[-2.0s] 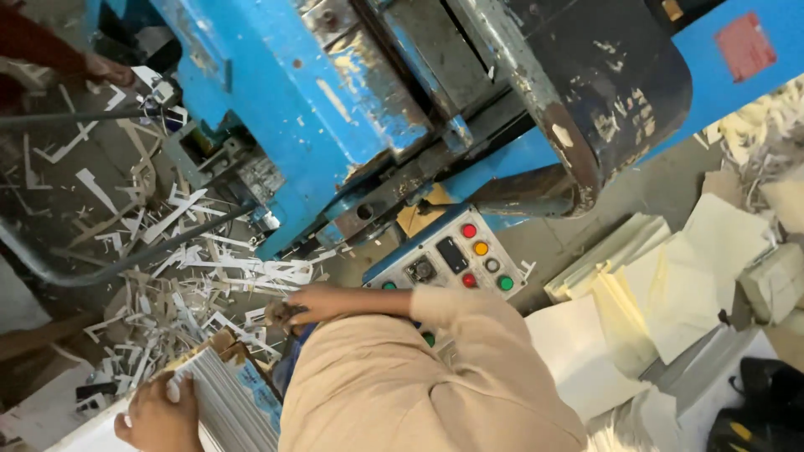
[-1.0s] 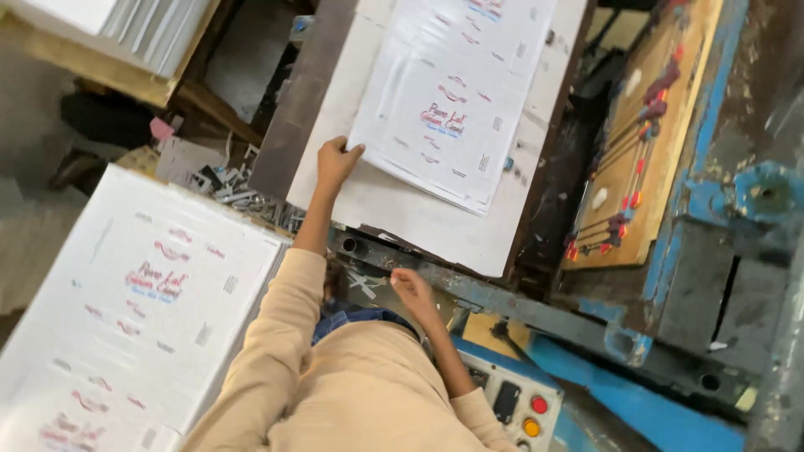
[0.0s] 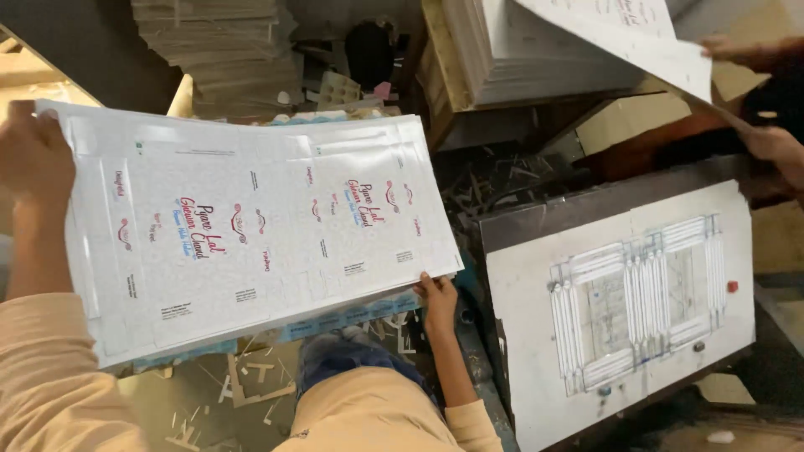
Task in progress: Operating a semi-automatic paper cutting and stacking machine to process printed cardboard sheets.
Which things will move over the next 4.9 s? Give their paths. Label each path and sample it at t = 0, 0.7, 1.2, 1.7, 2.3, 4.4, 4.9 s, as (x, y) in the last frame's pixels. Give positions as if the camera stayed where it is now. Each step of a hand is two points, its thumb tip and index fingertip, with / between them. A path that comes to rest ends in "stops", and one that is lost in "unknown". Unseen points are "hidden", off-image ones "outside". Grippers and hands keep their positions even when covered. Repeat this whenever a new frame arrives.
white printed cardboard sheet: (270, 226) (257, 213) (281, 219) (280, 209) (280, 209) hidden hidden
white printed cardboard sheet: (622, 31) (622, 31) hidden hidden hidden (275, 212) (276, 208)
left hand: (51, 118)/(43, 113) (136, 169)/(89, 153) (164, 187)/(121, 175) (165, 181)/(126, 165) (522, 430)/(546, 412) unknown
right hand: (429, 271)/(428, 273) (421, 274)/(422, 288) (422, 274)/(436, 295) (455, 269)/(479, 252) (445, 288)/(470, 269) (457, 257)/(467, 245) (453, 259)/(469, 247)

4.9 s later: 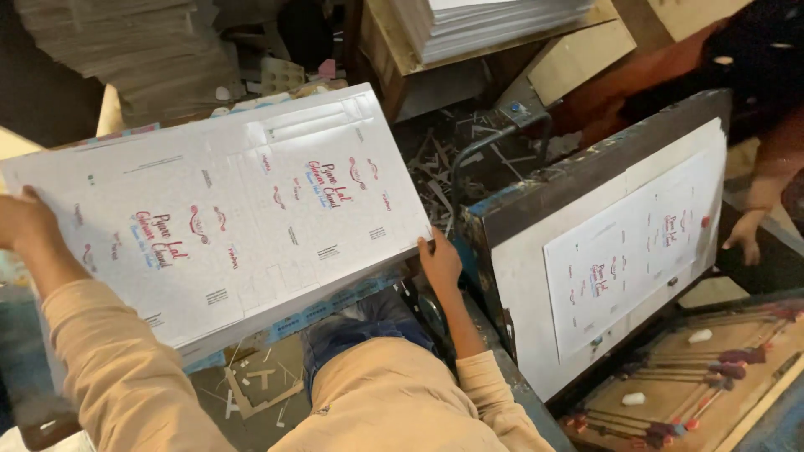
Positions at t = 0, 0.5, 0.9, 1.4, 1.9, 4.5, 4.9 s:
white printed cardboard sheet: (232, 220) (255, 211) (255, 211) (255, 211) (255, 211) (255, 211) hidden
white printed cardboard sheet: (634, 251) hidden hidden hidden (713, 246) (215, 175) (280, 186)
right hand: (422, 240)/(435, 226) (412, 251)/(432, 235) (435, 268)/(433, 253) (462, 334)/(460, 321) (522, 339)/(519, 331) (384, 135)/(385, 128) (440, 170)/(447, 157)

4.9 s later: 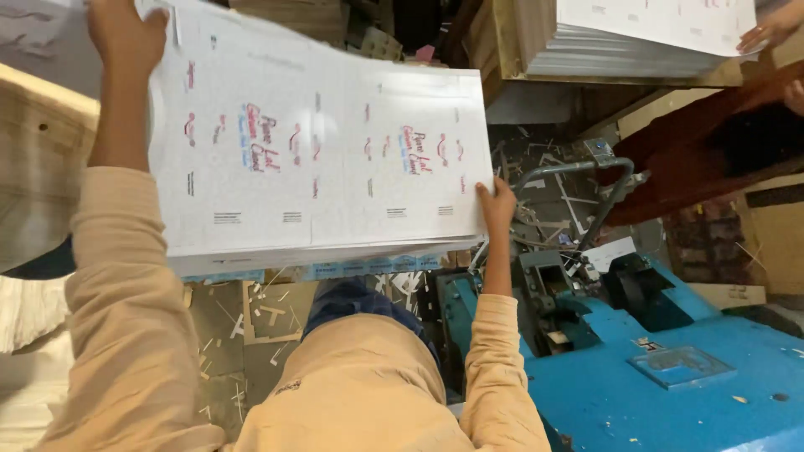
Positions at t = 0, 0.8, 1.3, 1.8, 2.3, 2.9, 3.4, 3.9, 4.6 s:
white printed cardboard sheet: (320, 151) (300, 189) (333, 161) (333, 161) hidden hidden hidden hidden hidden
white printed cardboard sheet: hidden (728, 368) (728, 368) (710, 344) (325, 230) (278, 159) (281, 157) (295, 178) (295, 178)
left hand: (154, 19)/(130, 3) (161, 98)/(102, 82) (584, 292)/(597, 255) (597, 207)/(593, 196) (209, 118)/(201, 113) (108, 67)/(83, 41) (150, 238)/(97, 236) (145, 279)/(103, 249) (143, 195)/(114, 183)
right hand: (484, 183)/(495, 171) (455, 221)/(480, 216) (471, 276)/(487, 265) (538, 385)/(509, 361) (470, 259)/(470, 253) (458, 232)/(467, 227) (456, 232)/(470, 223) (441, 247)/(464, 220) (439, 114)/(450, 124)

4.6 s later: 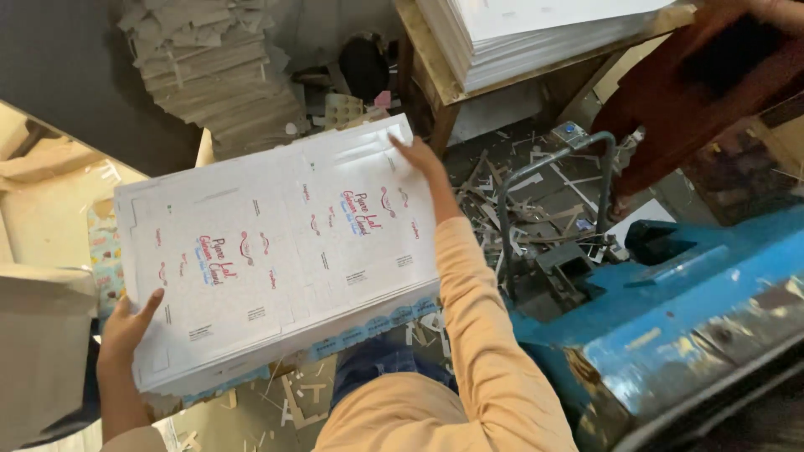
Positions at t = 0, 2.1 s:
left hand: (154, 299)/(129, 296) (119, 226)/(79, 219)
right hand: (392, 135)/(409, 139) (429, 245)/(436, 233)

